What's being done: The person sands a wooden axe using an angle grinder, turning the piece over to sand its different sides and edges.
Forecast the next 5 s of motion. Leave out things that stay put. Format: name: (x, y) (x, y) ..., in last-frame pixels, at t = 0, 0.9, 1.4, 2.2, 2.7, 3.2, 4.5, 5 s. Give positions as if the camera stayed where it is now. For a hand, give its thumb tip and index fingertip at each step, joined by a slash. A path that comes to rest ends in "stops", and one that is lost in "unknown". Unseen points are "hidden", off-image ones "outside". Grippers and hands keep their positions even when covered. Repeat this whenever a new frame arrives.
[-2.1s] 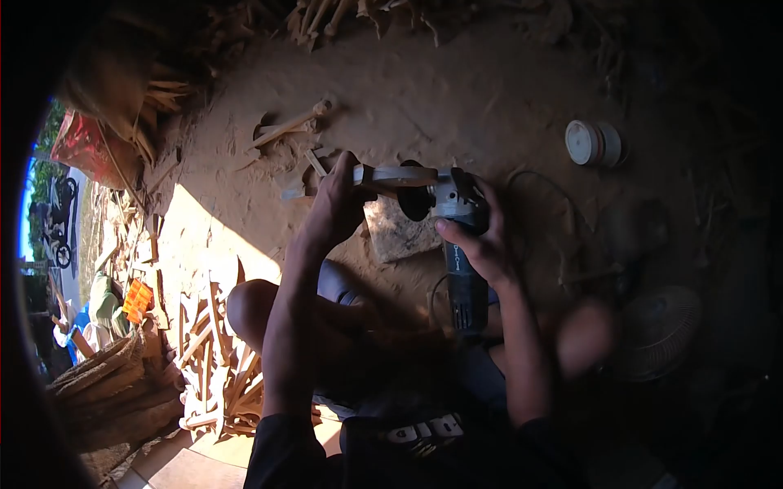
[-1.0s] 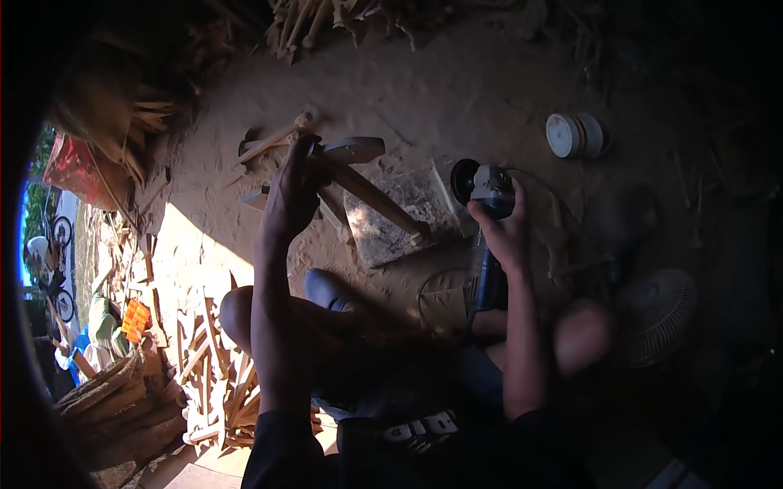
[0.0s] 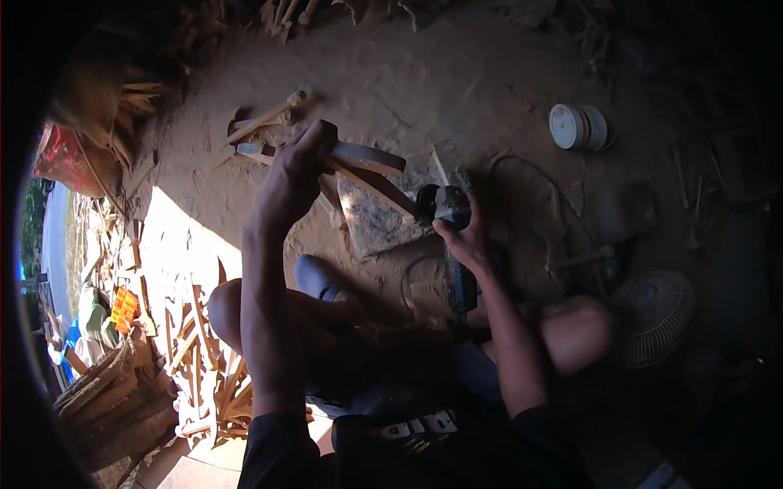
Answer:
wooden axe: (355, 172) (356, 165) (356, 153) (326, 168) (329, 159) stops
left hand: (322, 161)/(332, 140) (320, 163)/(323, 145) (330, 154)/(327, 135) (290, 133)/(295, 155) (290, 127)/(292, 146) (303, 120)/(306, 141) (292, 130)/(296, 139) (285, 120)/(288, 140)

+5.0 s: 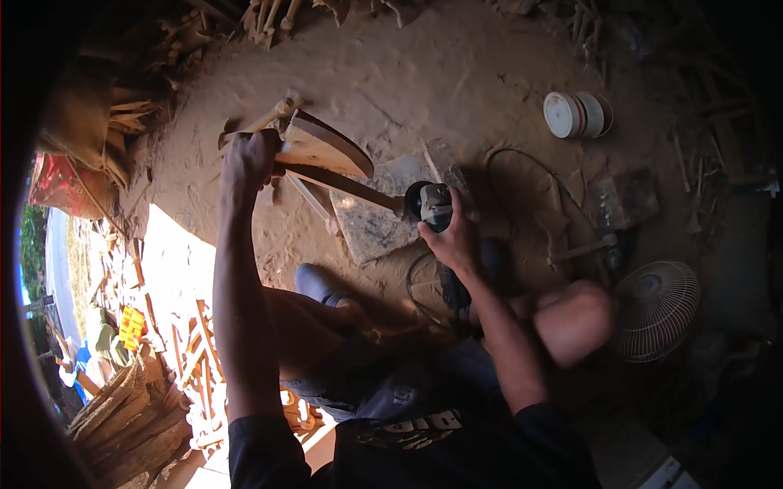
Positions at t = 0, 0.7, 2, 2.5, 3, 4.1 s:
wooden axe: (317, 167) (310, 230) (281, 241) (271, 234) (275, 229) (294, 253)
angle grinder: (440, 229) (456, 225) (411, 242) (410, 247) (400, 251) (383, 248)
left hand: (266, 137)/(271, 157) (251, 230)/(263, 230) (287, 227)/(278, 236) (282, 219)/(282, 221) (285, 216)/(274, 222) (303, 242)/(303, 248)
right hand: (422, 226)/(455, 187) (434, 217)/(465, 179) (391, 245)/(409, 194) (390, 251)/(408, 202) (390, 257)/(397, 205) (373, 254)/(378, 200)

